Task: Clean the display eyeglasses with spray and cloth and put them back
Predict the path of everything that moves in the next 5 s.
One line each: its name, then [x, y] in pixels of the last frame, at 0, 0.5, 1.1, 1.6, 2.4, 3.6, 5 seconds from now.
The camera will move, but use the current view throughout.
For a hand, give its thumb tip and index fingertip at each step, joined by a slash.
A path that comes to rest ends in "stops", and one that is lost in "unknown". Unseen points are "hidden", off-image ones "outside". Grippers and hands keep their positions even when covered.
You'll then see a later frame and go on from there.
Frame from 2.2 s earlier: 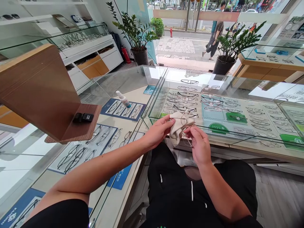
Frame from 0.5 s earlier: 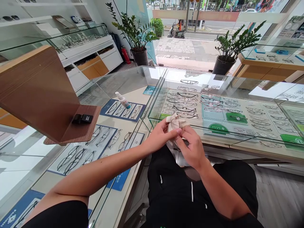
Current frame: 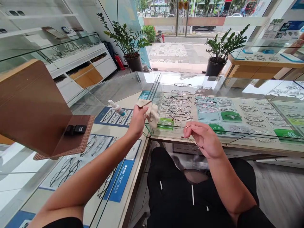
thin rose-gold eyeglasses: [191, 134] [188, 137] [186, 134] [136, 96] [132, 92] [175, 138] [185, 130]
left hand: [149, 106]/[148, 105] [176, 143]/[170, 111] [172, 134]/[166, 117] [117, 107]/[82, 85] [107, 101]/[74, 78] [170, 140]/[174, 122] [169, 127]/[172, 115]
right hand: [191, 126]/[187, 138] [189, 126]/[185, 143] [190, 126]/[182, 128] [138, 106]/[141, 76] [129, 100]/[127, 66] [177, 139]/[176, 141] [186, 125]/[186, 129]

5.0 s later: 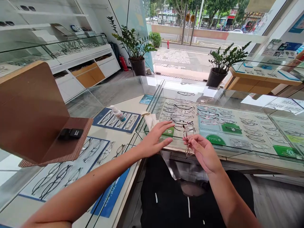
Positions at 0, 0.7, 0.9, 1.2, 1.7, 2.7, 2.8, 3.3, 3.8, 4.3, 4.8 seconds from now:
thin rose-gold eyeglasses: [187, 142] [190, 100] [187, 99] [184, 98] stops
black round-frame eyeglasses: [186, 94] [186, 94] [186, 94] [186, 94] [186, 94] [183, 87] [183, 85] [171, 122] [166, 128] [165, 127] [165, 130]
left hand: [172, 139]/[175, 126] [163, 125]/[164, 129] [163, 125]/[163, 130] [163, 126]/[163, 130] [163, 126]/[164, 130] [164, 127]/[163, 131] [164, 127]/[163, 131] [164, 129]/[167, 126] [164, 130]/[159, 131] [164, 128]/[161, 129] [164, 131]/[161, 130]
right hand: [191, 140]/[190, 143] [190, 89]/[189, 91] [188, 89]/[188, 91] [186, 90]/[186, 90] [192, 82]/[192, 83] [189, 73]/[187, 74] [188, 72]/[187, 73] [174, 116]/[175, 125] [175, 121]/[174, 130] stops

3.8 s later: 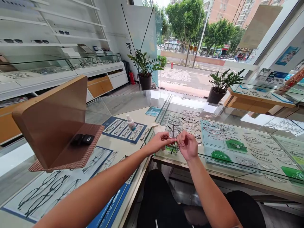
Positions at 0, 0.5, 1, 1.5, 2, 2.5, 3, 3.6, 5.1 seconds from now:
black round-frame eyeglasses: [174, 139] [173, 139] [173, 142] [170, 139] [172, 140] [177, 139] [170, 140] [176, 134] [177, 133]
left hand: [176, 140]/[169, 142] [175, 138]/[171, 140] [175, 142]/[171, 141] [173, 140]/[170, 139] [169, 138]/[166, 139] [162, 131]/[160, 131] [169, 139]/[167, 140] [164, 129]/[161, 132] [137, 118]/[132, 108]
right hand: [186, 132]/[185, 141] [186, 132]/[185, 141] [187, 133]/[186, 143] [176, 137]/[178, 140] [175, 140]/[175, 140] [179, 137]/[179, 140] [171, 137]/[172, 139] [181, 132]/[182, 132] [180, 135]/[180, 134]

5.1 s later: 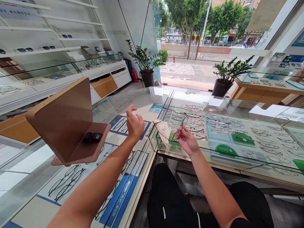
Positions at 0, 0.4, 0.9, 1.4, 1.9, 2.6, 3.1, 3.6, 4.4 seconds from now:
black round-frame eyeglasses: [180, 129] [185, 128] [210, 141] [192, 151] [180, 156] [194, 141] [194, 142] stops
small white spray bottle: hidden [138, 116] [161, 132] [160, 145] [168, 145] [151, 122] [137, 117] [140, 118] [140, 118]
left hand: [140, 115]/[134, 106] [145, 113]/[142, 116] [158, 117]/[167, 129] [158, 120]/[160, 150] [176, 136]/[164, 152] [167, 126]/[165, 136] [143, 117]/[141, 115] [158, 128]/[162, 124] [165, 140]/[166, 138]
right hand: [182, 130]/[182, 129] [189, 129]/[189, 129] [213, 146]/[211, 145] [193, 154]/[190, 153] [184, 158]/[179, 156] [195, 144]/[192, 142] [199, 144]/[195, 142] [201, 143]/[197, 141] [201, 144]/[198, 142]

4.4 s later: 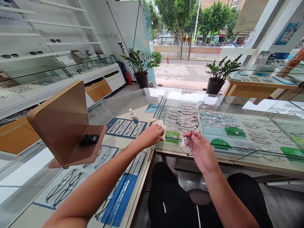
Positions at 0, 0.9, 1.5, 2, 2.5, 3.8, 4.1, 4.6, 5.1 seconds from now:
black round-frame eyeglasses: [188, 135] [177, 140] [177, 141] [176, 140] [174, 141] [172, 142] [171, 141] [174, 141] [174, 142]
cream cleaning cloth: [160, 128] [167, 129] [172, 129] [173, 129] [181, 130] [181, 134] stops
left hand: [161, 138]/[162, 136] [172, 128]/[168, 132] [172, 128]/[170, 134] [178, 135]/[173, 133] [178, 137]/[175, 134] [177, 139]/[176, 137] [177, 139]/[174, 136] [178, 140]/[175, 134] [174, 130]/[177, 140]
right hand: [192, 136]/[189, 135] [179, 142]/[177, 145] [178, 141]/[178, 146] [178, 141]/[177, 147] [174, 142]/[171, 140] [172, 146]/[170, 140] [172, 145]/[170, 140] [175, 145]/[172, 143] [174, 145]/[171, 144]

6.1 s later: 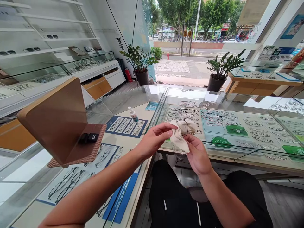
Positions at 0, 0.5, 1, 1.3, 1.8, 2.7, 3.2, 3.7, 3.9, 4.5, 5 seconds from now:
black round-frame eyeglasses: [181, 137] [175, 141] [172, 142] [168, 148] [168, 148] [175, 140] [185, 139] [183, 139] [183, 139] [182, 142] [182, 142]
cream cleaning cloth: [182, 133] [178, 136] [174, 133] [172, 138] [173, 138] [177, 133] [161, 136] [164, 148] [165, 148] [168, 159] [168, 156]
left hand: [174, 132]/[175, 130] [178, 139]/[175, 139] [175, 133]/[173, 130] [173, 127]/[171, 136] [174, 130]/[170, 136] [172, 130]/[176, 132] [165, 123]/[163, 127] [180, 154]/[180, 154] [179, 153]/[181, 153] [183, 165]/[191, 161] [181, 163]/[181, 161]
right hand: [182, 141]/[180, 141] [175, 147]/[174, 143] [171, 146]/[168, 143] [168, 149]/[167, 147] [167, 150]/[167, 146] [177, 141]/[174, 144] [187, 139]/[185, 142] stops

